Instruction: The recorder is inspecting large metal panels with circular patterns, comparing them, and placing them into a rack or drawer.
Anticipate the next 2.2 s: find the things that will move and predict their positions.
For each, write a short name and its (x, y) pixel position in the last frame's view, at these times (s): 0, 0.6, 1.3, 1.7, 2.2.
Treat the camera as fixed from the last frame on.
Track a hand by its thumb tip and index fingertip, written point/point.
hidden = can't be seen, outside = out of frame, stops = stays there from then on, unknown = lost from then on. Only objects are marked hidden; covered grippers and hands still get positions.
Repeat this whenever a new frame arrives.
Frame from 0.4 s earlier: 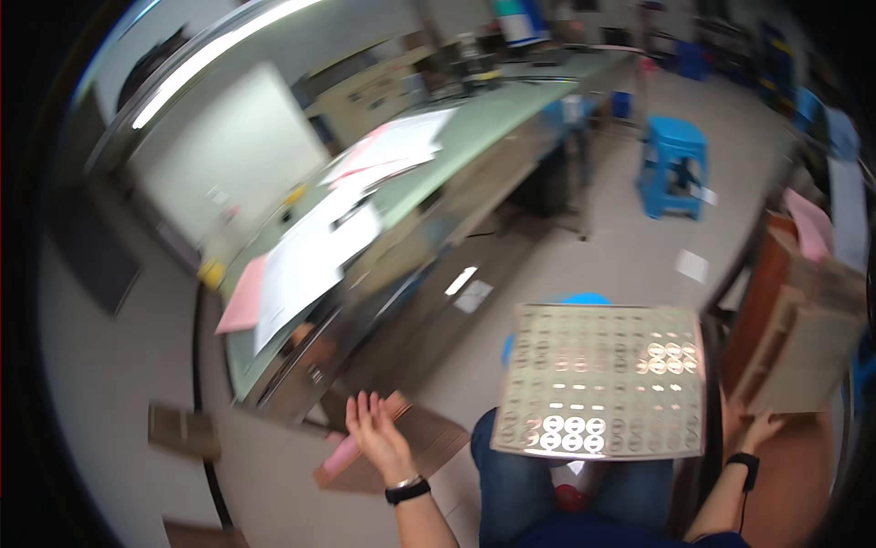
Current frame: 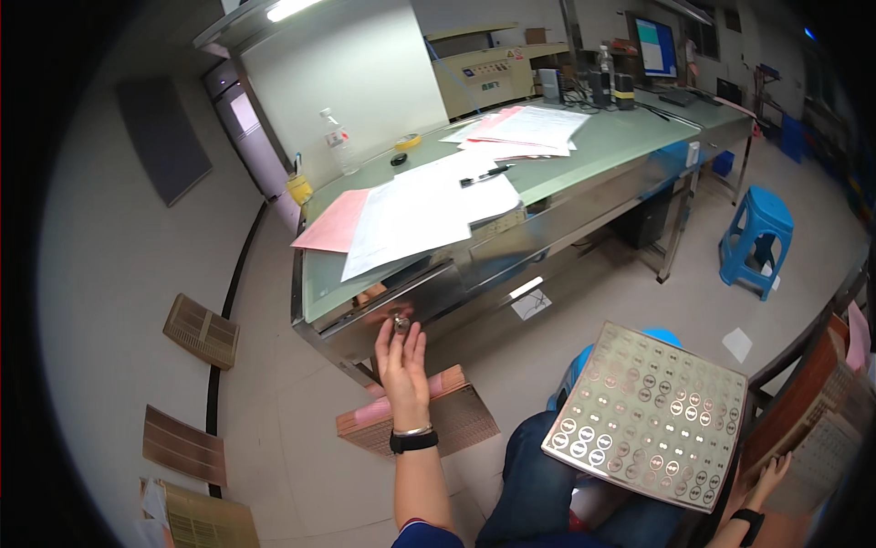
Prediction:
metal desk drawer: (394, 315) (425, 343) (444, 363) (436, 349) (409, 325)
left hand: (396, 339)/(389, 322) (437, 395)/(444, 384) (459, 410)/(464, 404) (442, 395)/(444, 385) (411, 330)/(406, 315)
right hand: (776, 460)/(787, 452) (777, 429)/(784, 415) (755, 405)/(757, 393) (751, 410)/(751, 398) (742, 432)/(745, 418)

